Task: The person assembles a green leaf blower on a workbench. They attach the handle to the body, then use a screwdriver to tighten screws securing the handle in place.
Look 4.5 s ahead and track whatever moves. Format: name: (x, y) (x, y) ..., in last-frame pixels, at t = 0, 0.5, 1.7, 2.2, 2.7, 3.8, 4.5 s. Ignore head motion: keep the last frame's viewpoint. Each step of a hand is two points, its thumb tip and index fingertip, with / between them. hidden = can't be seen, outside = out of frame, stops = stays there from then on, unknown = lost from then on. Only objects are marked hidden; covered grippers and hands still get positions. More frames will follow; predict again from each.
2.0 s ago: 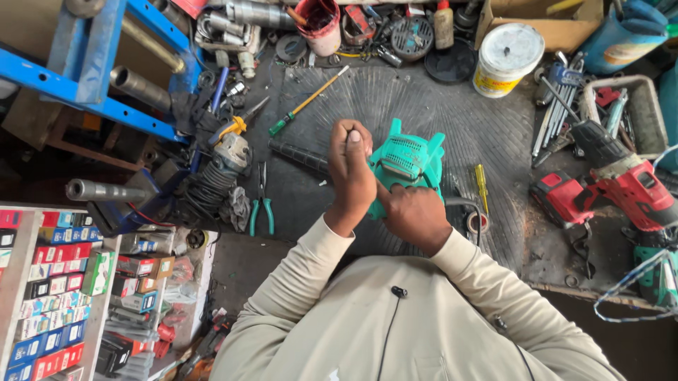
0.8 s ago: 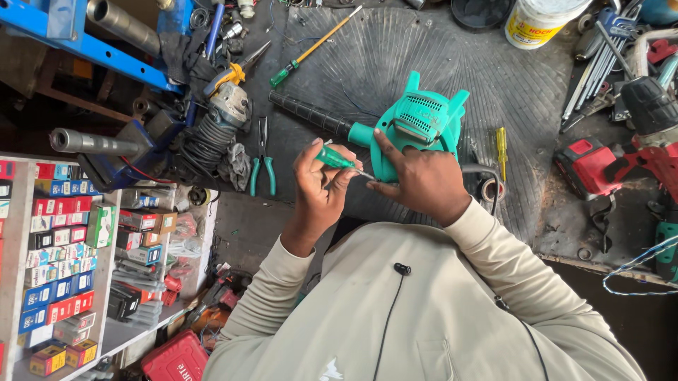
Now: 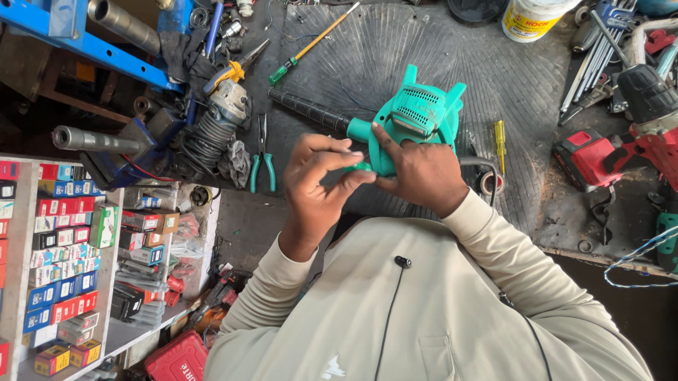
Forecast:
left hand: (372, 171)/(359, 153) (365, 161)/(369, 139) (365, 176)/(360, 146) (369, 164)/(371, 141) (375, 177)/(367, 148) (367, 181)/(371, 155) (361, 168)/(377, 156)
right hand: (372, 184)/(374, 126) (387, 172)/(373, 122) stops

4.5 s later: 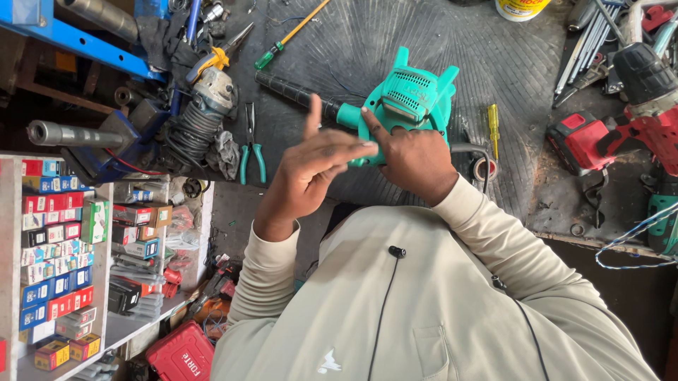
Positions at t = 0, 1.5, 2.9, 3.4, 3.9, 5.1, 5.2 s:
green-handled screwdriver with steel shaft: (360, 160) hidden (371, 140) (417, 114) (428, 113) (442, 116) (444, 94)
left hand: (351, 158)/(367, 145) (369, 169)/(373, 185) (382, 151)/(383, 126) (429, 125)/(416, 82) (437, 127)/(434, 89) (477, 127)/(487, 86) (473, 121)/(490, 85)
right hand: (384, 161)/(364, 109) (379, 156)/(374, 128) (393, 156)/(396, 153) (380, 146)/(381, 125) (374, 139)/(366, 107) (364, 129)/(384, 92) (364, 130)/(381, 95)

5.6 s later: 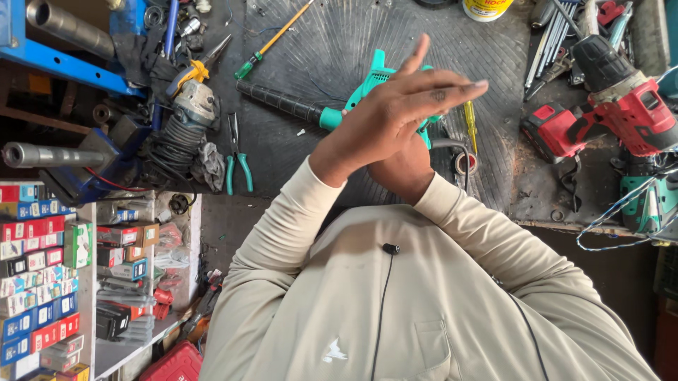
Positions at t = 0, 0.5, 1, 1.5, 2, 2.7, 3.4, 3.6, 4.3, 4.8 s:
green leaf blower with black nozzle: (387, 106) (387, 110) (387, 109) (386, 108) (383, 105) (384, 108) (380, 110) (383, 105) (377, 116) (379, 114)
green-handled screwdriver with steel shaft: (433, 99) (447, 106) (435, 109) (417, 113) hidden hidden (406, 115) (411, 106) (334, 175) (334, 172)
left hand: (442, 107)/(476, 88) (454, 107)/(479, 81) (465, 111)/(482, 77) (460, 118)/(465, 84) (452, 119)/(460, 88) (438, 113)/(453, 82) (438, 125)/(441, 88) (423, 108)/(423, 76) (390, 173)/(395, 145) (392, 172)/(396, 142)
right hand: (350, 139)/(351, 107) (353, 139)/(347, 109) (348, 132)/(357, 105) (343, 129)/(362, 96) (350, 134)/(353, 103) (349, 136)/(355, 102) (356, 147)/(354, 123) (369, 165)/(368, 146) (431, 161)/(431, 148) (432, 162)/(435, 147)

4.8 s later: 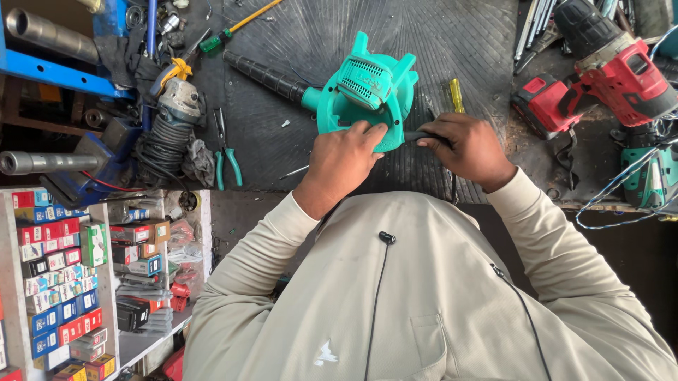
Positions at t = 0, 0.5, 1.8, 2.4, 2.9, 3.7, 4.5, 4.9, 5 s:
green-handled screwdriver with steel shaft: (321, 162) (321, 162) (376, 112) (369, 102) (390, 154) hidden hidden hidden (374, 107)
left hand: (380, 158)/(381, 127) (380, 157)/(380, 130) (392, 118)/(383, 87) (392, 110)/(371, 77) (412, 160)/(402, 134) (407, 129)/(427, 99) (395, 121)/(404, 94) (401, 123)/(414, 107) (411, 113)/(407, 86)
right hand: (420, 146)/(423, 130) (412, 147)/(413, 132) (346, 148)/(346, 130) (345, 148)/(341, 133) (340, 136)/(347, 118) (345, 127)/(348, 99) (348, 145)/(344, 128) (348, 140)/(345, 118) (348, 140)/(344, 117)

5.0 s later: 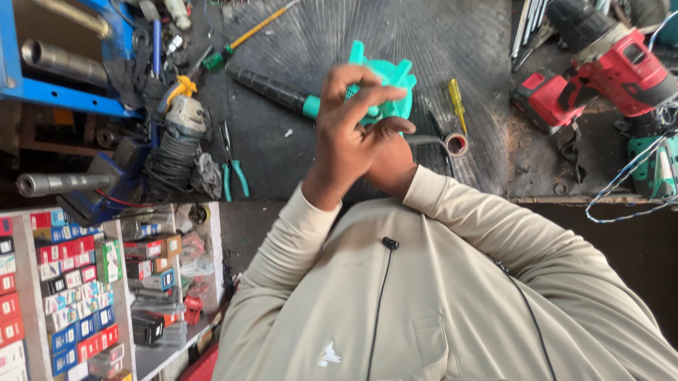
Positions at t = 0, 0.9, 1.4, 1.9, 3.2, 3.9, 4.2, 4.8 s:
green-handled screwdriver with steel shaft: (373, 112) hidden hidden hidden (335, 137) (325, 144) (319, 146) (315, 134)
left hand: (410, 115)/(404, 89) (397, 118)/(410, 117) (415, 84)/(419, 93) (415, 97)/(414, 110) (344, 140)/(317, 116) (336, 145)/(303, 127) (331, 149)/(298, 132) (328, 139)/(299, 110)
right hand: (351, 146)/(346, 124) (349, 146)/(345, 130) (349, 143)/(343, 128) (344, 138)/(351, 124) (355, 101)/(343, 70) (357, 98)/(348, 66) (360, 97)/(352, 66) (361, 100)/(356, 67)

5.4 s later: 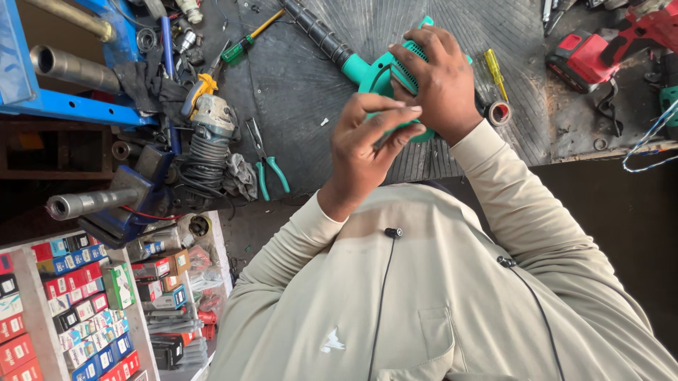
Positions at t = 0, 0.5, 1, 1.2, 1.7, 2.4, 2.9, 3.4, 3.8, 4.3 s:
green-handled screwdriver with steel shaft: (381, 120) (377, 118) (375, 108) hidden hidden hidden hidden (362, 105) (364, 105) (354, 97)
left hand: (422, 132)/(418, 109) (406, 132)/(417, 112) (405, 104)/(408, 82) (395, 99)/(402, 78) (399, 112)/(404, 90) (403, 107)/(404, 89) (384, 111)/(391, 91) (383, 109)/(381, 90) (380, 110)/(377, 92) (387, 99)/(379, 84)
right hand: (398, 84)/(393, 51) (393, 86)/(391, 52) (399, 83)/(405, 36) (398, 85)/(404, 37) (399, 86)/(401, 63) (404, 88)/(402, 59) stops

